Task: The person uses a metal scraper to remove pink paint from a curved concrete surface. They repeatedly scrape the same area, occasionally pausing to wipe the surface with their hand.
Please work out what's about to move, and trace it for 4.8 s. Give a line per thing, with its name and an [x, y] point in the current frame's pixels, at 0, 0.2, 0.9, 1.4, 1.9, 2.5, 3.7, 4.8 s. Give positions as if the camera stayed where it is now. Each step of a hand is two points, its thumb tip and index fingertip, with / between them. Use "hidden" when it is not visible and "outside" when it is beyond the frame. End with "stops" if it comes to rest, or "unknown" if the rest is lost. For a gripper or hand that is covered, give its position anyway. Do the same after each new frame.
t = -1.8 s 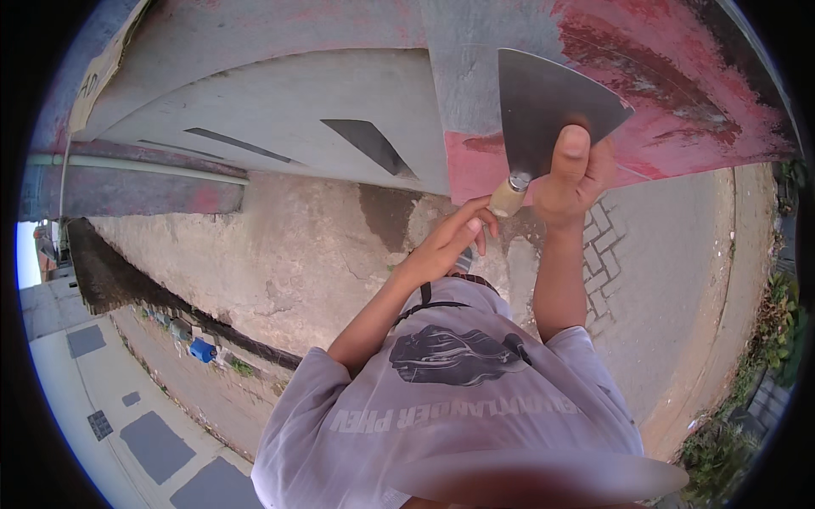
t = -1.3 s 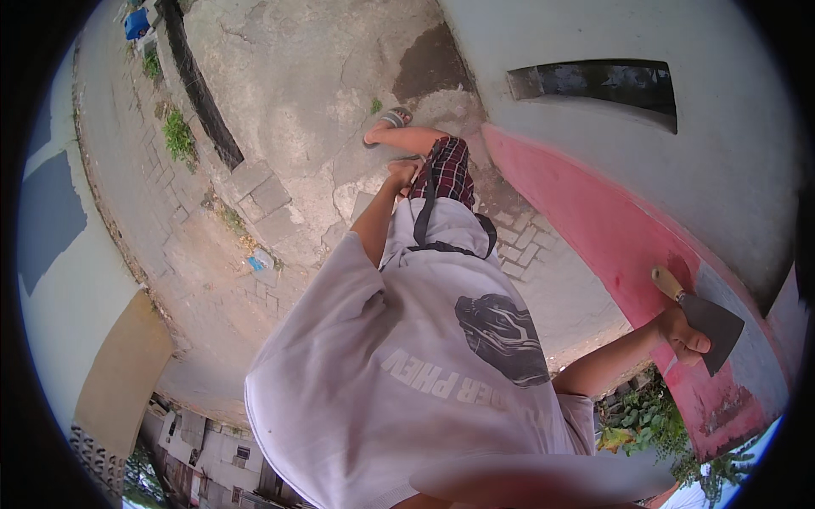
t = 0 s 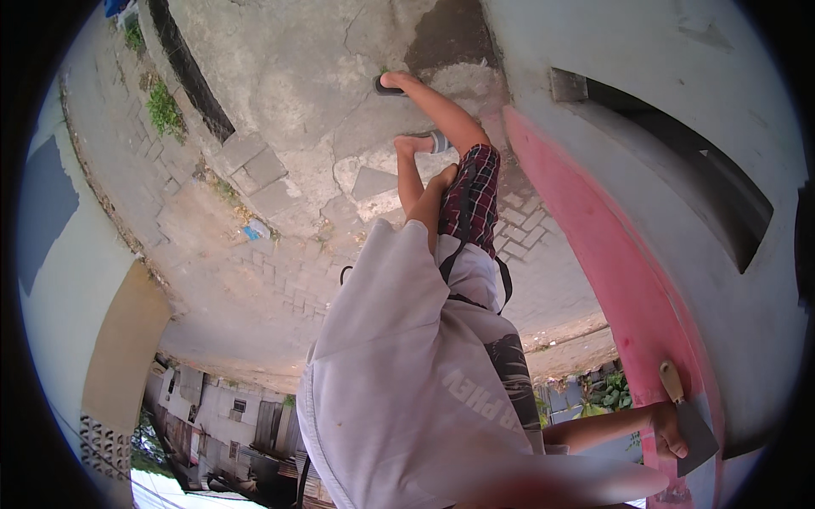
metal scraper with wooden handle: [688, 420] [688, 418] [683, 426] [672, 431] [665, 437] [657, 436] [675, 426] [660, 426]
left hand: [442, 162]/[441, 161] [446, 164]/[444, 163] [453, 168]/[451, 166] [458, 171]/[456, 169] [460, 168]/[459, 168] [464, 165]/[458, 163] [443, 147]/[440, 144] [383, 110]/[382, 112]
right hand: [682, 424]/[695, 405] [675, 374]/[684, 350] [486, 125]/[482, 123] [411, 80]/[415, 86] [390, 75]/[396, 79] [388, 72]/[396, 77] [685, 430]/[693, 418] [662, 451]/[674, 433]

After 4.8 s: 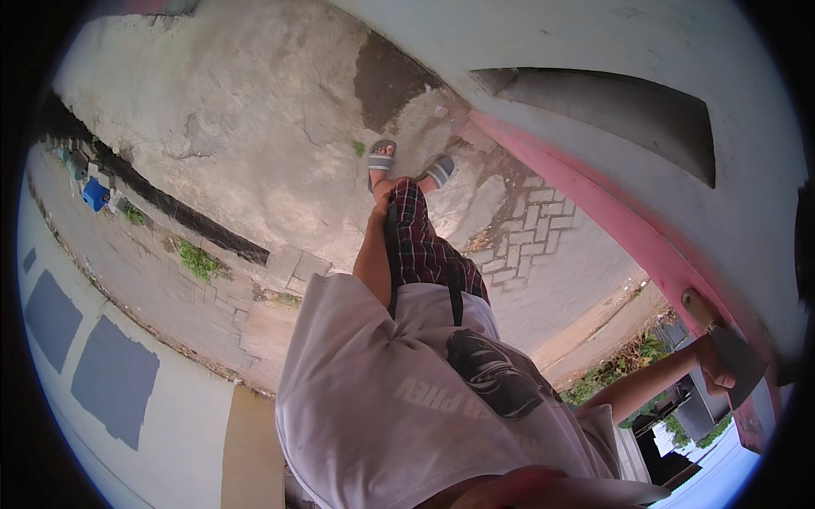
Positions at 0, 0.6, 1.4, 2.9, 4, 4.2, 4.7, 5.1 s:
metal scraper with wooden handle: [726, 346] [684, 356] [664, 364] [686, 320] [709, 336] [707, 336] [709, 345] [718, 358]
left hand: [368, 186]/[369, 186] [369, 146]/[370, 141] [620, 384]/[638, 358] [644, 371]/[673, 313] [659, 368]/[687, 322] [660, 368]/[686, 324] [663, 378]/[691, 330] [672, 382]/[704, 340]
right hand: [735, 373]/[744, 347] [685, 372]/[684, 358] [680, 380]/[669, 367] [737, 343]/[731, 324] [723, 353]/[727, 332] [722, 350]/[726, 328] [723, 359]/[727, 334] [732, 373]/[738, 352]

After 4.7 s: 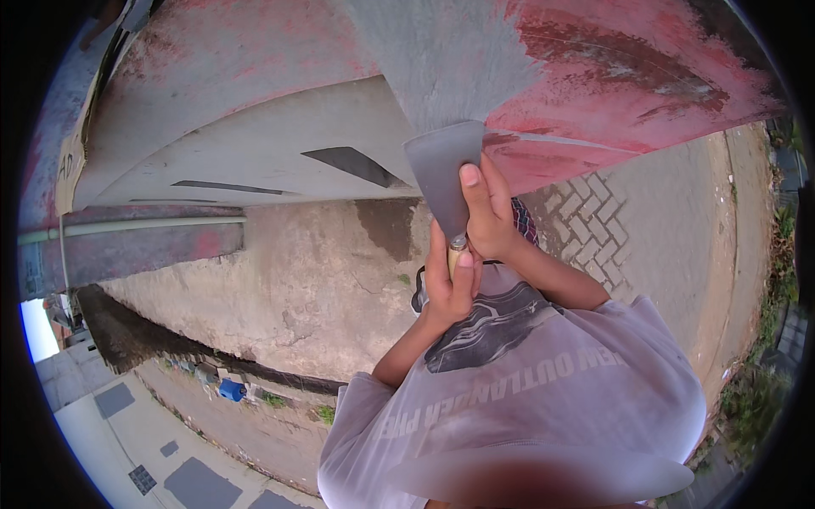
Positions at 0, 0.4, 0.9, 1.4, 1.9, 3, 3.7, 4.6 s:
left hand: [465, 254]/[441, 199] [469, 248]/[443, 190] [463, 252]/[445, 204] [458, 253]/[440, 204] [462, 249]/[446, 199] [460, 253]/[445, 206] [459, 248]/[441, 200] [446, 246]/[431, 196]
right hand: [467, 168]/[437, 159] [483, 155]/[448, 146] [471, 168]/[439, 167] [471, 168]/[440, 167] [470, 167]/[443, 165] [470, 170]/[441, 165] [473, 168]/[441, 156] [462, 164]/[428, 167]

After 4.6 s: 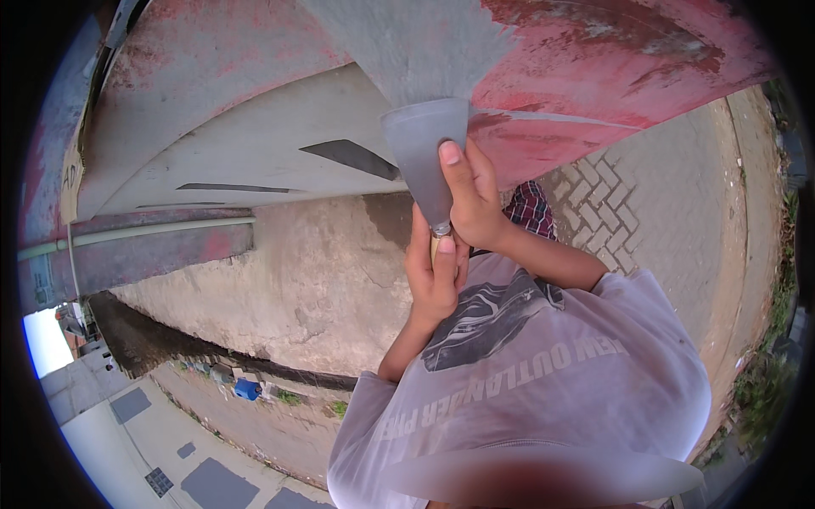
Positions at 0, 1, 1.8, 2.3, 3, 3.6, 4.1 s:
metal scraper with wooden handle: [429, 165] [431, 167] [422, 163] [436, 147] [436, 157] [432, 153] [441, 146]
left hand: [444, 233]/[427, 182] [440, 237]/[429, 190] [438, 241]/[424, 196] [439, 245]/[423, 192] [439, 243]/[424, 193] [437, 252]/[424, 198] [446, 250]/[429, 190]
right hand: [453, 146]/[420, 153] [451, 148]/[421, 152] [456, 139]/[417, 136] [466, 137]/[420, 129] [462, 138]/[415, 131] [462, 140]/[413, 127] [473, 129]/[423, 122]

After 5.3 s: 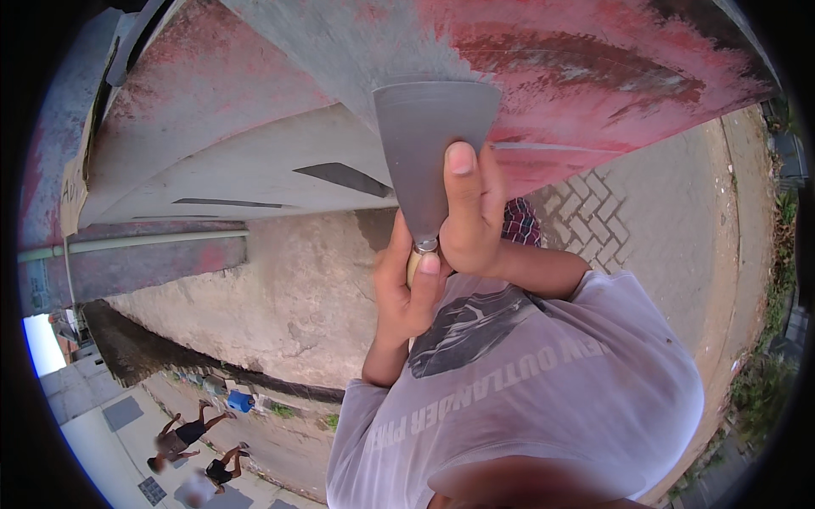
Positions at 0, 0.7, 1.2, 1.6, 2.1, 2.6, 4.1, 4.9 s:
metal scraper with wooden handle: [429, 165] [410, 192] [423, 199] [424, 199] [427, 193] [436, 195] [454, 184] [442, 193]
left hand: [422, 256]/[409, 197] [428, 259]/[411, 212] [435, 257]/[420, 215] [438, 256]/[416, 212] [437, 252]/[419, 205] [442, 255]/[430, 211] [457, 238]/[446, 195] [449, 250]/[439, 202]
right hand: [455, 161]/[414, 157] [432, 182]/[408, 185] [439, 185]/[417, 186] [440, 184]/[419, 188] [441, 180]/[428, 189] [449, 181]/[430, 183] [462, 173]/[448, 176] [452, 179]/[437, 186]

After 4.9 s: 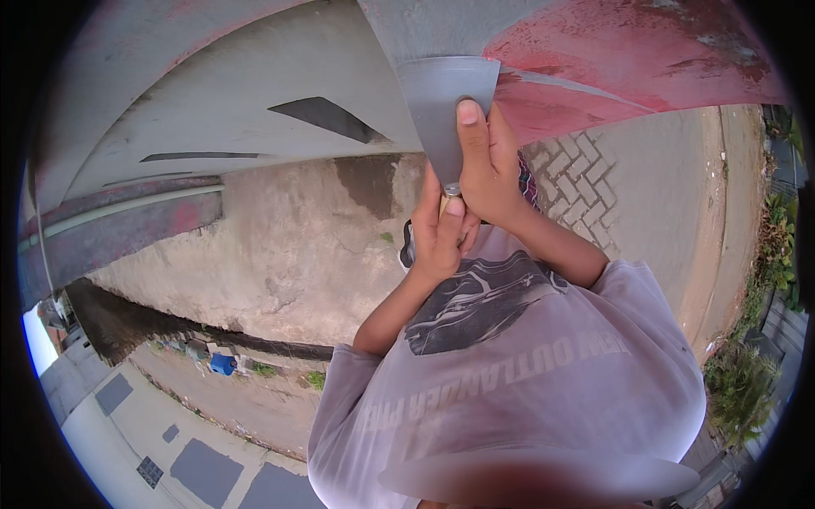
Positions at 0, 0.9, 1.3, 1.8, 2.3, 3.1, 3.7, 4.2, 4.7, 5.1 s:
metal scraper with wooden handle: [448, 127] [449, 123] [452, 130] [442, 131] [462, 129] [443, 131] [444, 119] [438, 117] [432, 121] [433, 113]
left hand: [454, 196]/[440, 140] [455, 187]/[444, 137] [460, 196]/[447, 147] [454, 201]/[439, 148] [473, 195]/[460, 141] [458, 199]/[444, 143] [462, 191]/[444, 132] [447, 190]/[436, 143] [452, 200]/[430, 145] [449, 193]/[434, 135]
right hand: [466, 109]/[444, 118] [466, 109]/[441, 123] [469, 115]/[449, 132] [464, 118]/[442, 135] [475, 110]/[454, 126] [464, 108]/[445, 129] [466, 97]/[441, 116] [458, 107]/[436, 129] [451, 108]/[433, 135] [460, 91]/[435, 124]

